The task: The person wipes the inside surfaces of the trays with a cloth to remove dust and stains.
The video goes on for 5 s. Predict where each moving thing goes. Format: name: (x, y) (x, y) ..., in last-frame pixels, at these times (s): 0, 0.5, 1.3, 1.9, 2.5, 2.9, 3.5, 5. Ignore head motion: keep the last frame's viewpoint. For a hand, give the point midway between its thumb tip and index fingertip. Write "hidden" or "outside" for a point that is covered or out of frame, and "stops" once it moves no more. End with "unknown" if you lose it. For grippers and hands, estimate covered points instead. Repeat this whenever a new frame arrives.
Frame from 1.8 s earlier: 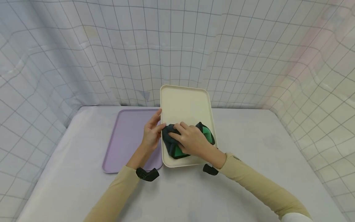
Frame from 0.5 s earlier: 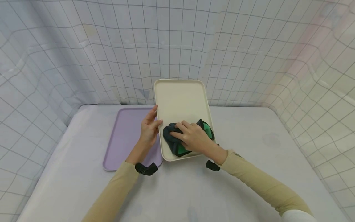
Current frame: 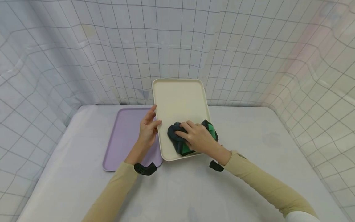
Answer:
dark grey and green cloth: (191, 138) (197, 137) (210, 135) (216, 133) (216, 135) (213, 136) (210, 137) (189, 139)
right hand: (174, 134) (180, 134) (193, 131) (199, 127) (199, 131) (197, 134) (193, 135) (172, 141)

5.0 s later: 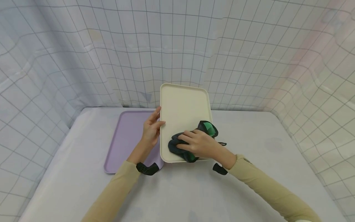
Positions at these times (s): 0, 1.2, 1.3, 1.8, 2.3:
dark grey and green cloth: (191, 143) (186, 144) (187, 145) (196, 146) (208, 147)
right hand: (174, 144) (168, 150) (169, 150) (179, 149) (191, 148)

